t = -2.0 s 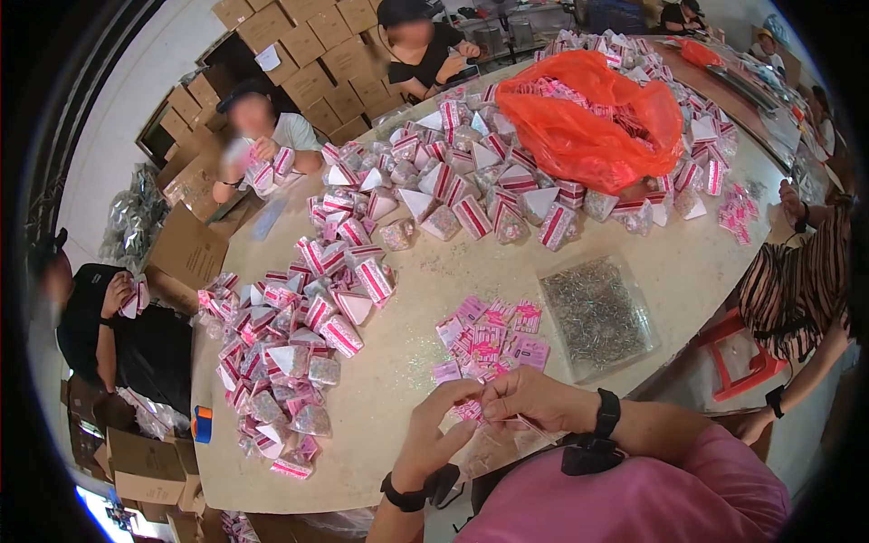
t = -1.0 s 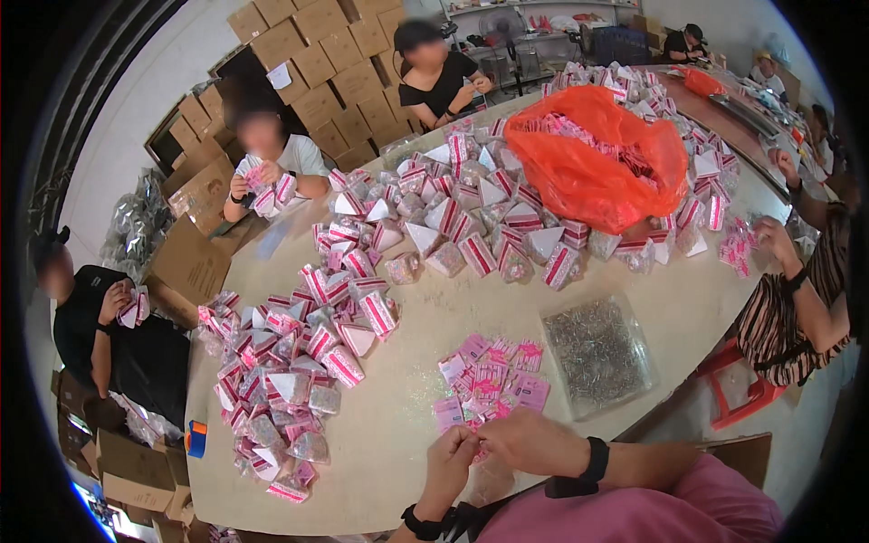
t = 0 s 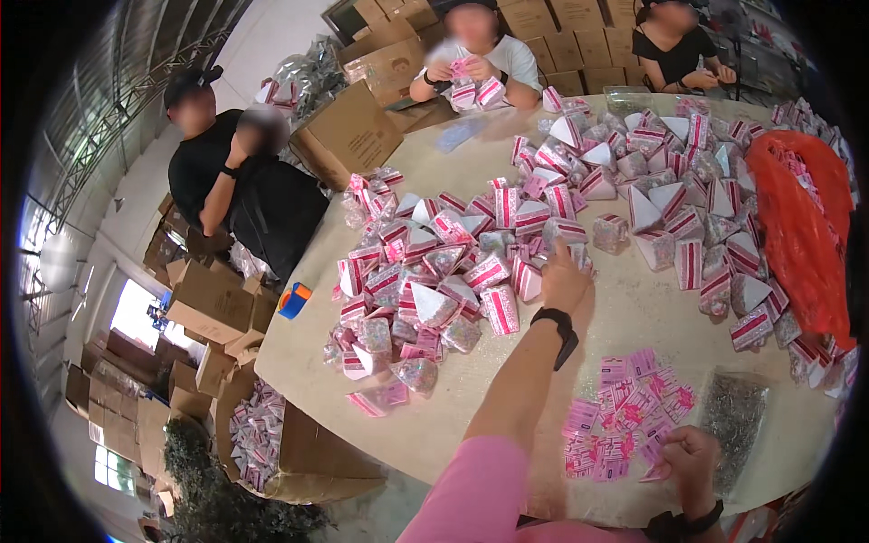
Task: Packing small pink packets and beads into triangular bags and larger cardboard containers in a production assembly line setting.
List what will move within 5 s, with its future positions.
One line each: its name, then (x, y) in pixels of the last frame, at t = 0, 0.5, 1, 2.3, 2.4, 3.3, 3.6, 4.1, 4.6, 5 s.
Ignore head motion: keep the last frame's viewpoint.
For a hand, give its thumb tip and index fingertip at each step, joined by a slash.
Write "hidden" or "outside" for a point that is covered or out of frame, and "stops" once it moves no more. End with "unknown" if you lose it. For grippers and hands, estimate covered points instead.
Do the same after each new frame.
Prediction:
pink-striped triangular cake-shaped packet: (565, 235) (551, 376) (537, 432) (532, 436) (533, 437) (536, 418) (535, 413) (424, 261) stops
left hand: (589, 269)/(558, 238) (551, 389)/(535, 351) (525, 437)/(531, 404) (533, 480)/(522, 415) (534, 481)/(522, 415) (509, 434)/(546, 416) (507, 418)/(544, 407) (506, 342)/(516, 333) (610, 258)/(596, 225) (616, 242)/(597, 224)
right hand: (671, 448)/(666, 445) (641, 464)/(638, 456) (613, 481)/(610, 474) (563, 497)/(572, 487) (563, 496)/(572, 487) (605, 482)/(603, 474) (622, 481)/(617, 476) (637, 482)/(630, 479) (670, 469)/(660, 460) (684, 458)/(678, 450)

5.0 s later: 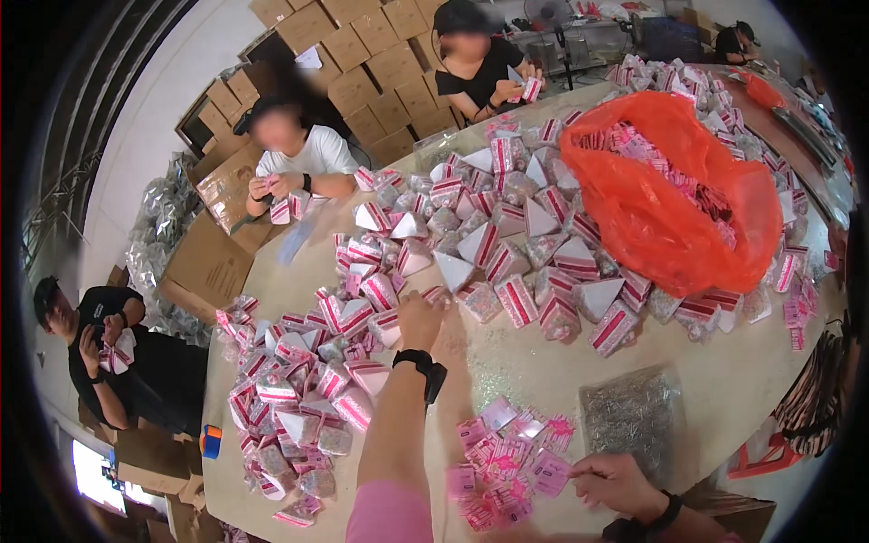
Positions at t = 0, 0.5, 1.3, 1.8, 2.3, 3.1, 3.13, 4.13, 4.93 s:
pink-striped triangular cake-shaped packet: (434, 300) (419, 431) (419, 521) (422, 523) (419, 521) (428, 518) (428, 517) (442, 517) (439, 515)
left hand: (441, 306)/(418, 297) (412, 450)/(421, 425) (444, 538)/(412, 504) (448, 537)/(408, 505) (448, 533)/(405, 508) (452, 532)/(411, 505) (453, 532)/(413, 504) (444, 534)/(439, 504) (452, 533)/(437, 503)
right hand: (577, 483)/(569, 477) (535, 509)/(523, 503) outside outside outside/(469, 540) (475, 540)/(478, 537) (474, 541)/(478, 537) (465, 542)/(471, 536) (463, 542)/(465, 534)

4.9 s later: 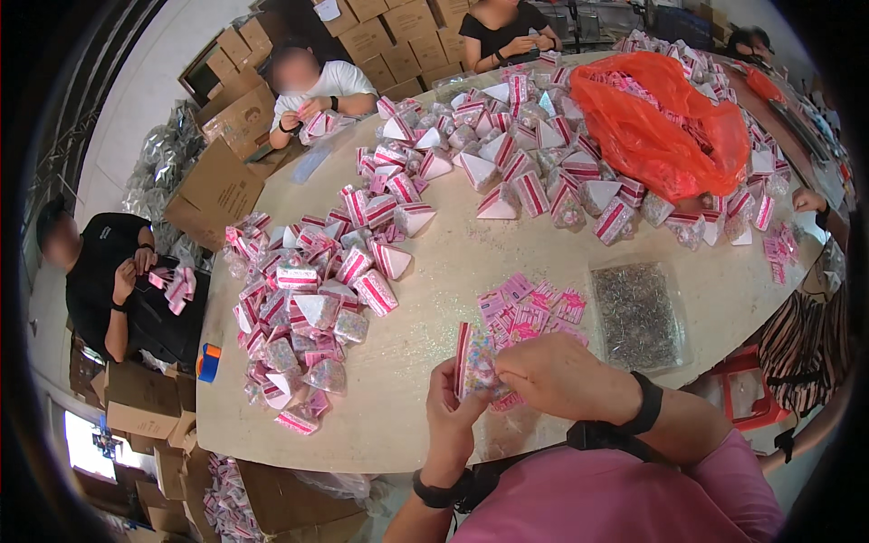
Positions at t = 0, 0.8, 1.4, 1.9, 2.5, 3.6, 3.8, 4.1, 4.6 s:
pink-striped triangular cake-shaped packet: (475, 362) (454, 369) (452, 366) (458, 367) (450, 368) (435, 373) (434, 376) (430, 382) (462, 378)
left hand: (486, 388)/(468, 360) (470, 386)/(431, 364) (461, 384)/(427, 350) (448, 390)/(445, 349) (438, 395)/(441, 351) (451, 398)/(412, 362) (456, 399)/(409, 365) (462, 399)/(399, 373) (454, 392)/(452, 355)
right hand: (506, 378)/(506, 373) (504, 380)/(503, 380) (489, 383)/(494, 387) (493, 382)/(490, 382) (483, 392)/(482, 387) (480, 394)/(485, 391) (481, 396)/(486, 393) (479, 401)/(487, 398) (465, 350)/(460, 342)

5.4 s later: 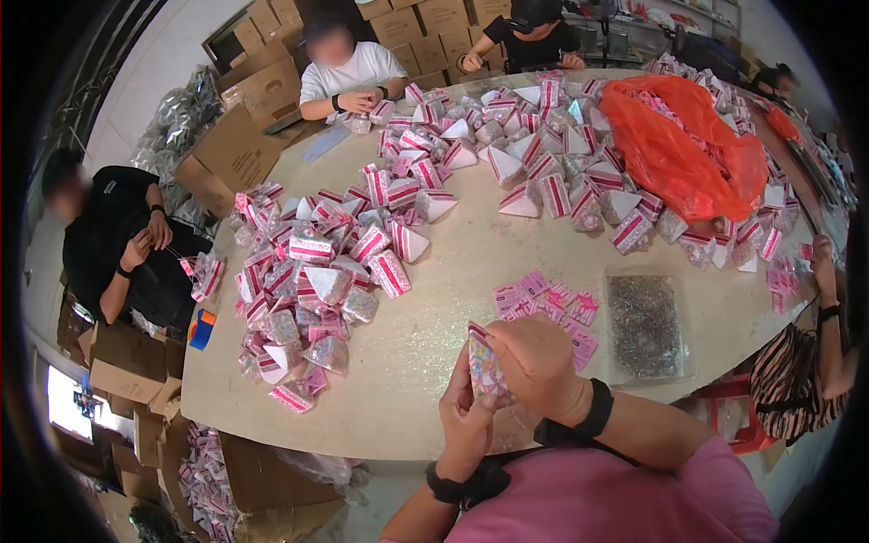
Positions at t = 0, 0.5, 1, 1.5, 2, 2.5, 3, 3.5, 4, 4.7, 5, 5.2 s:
pink-striped triangular cake-shaped packet: (487, 367) (482, 365) (474, 365) (457, 359) (451, 361) (452, 363) (454, 365) (455, 366) (468, 360) stops
left hand: (495, 390)/(474, 343) (483, 383)/(470, 341) (501, 394)/(470, 338) (490, 383)/(440, 339) (487, 377)/(422, 338) (488, 375)/(422, 338) (487, 375)/(422, 340) (486, 379)/(421, 343) (491, 385)/(436, 337) (491, 385)/(460, 341) stops
right hand: (493, 347)/(496, 338) (488, 346)/(485, 335) (482, 337)/(478, 325) (491, 365)/(483, 351) (494, 388)/(499, 384) (501, 388)/(501, 381) (503, 390)/(500, 381) (508, 391)/(501, 382) (506, 386)/(503, 376) (508, 379)/(510, 371) (501, 378)/(507, 369) (501, 378)/(504, 372)

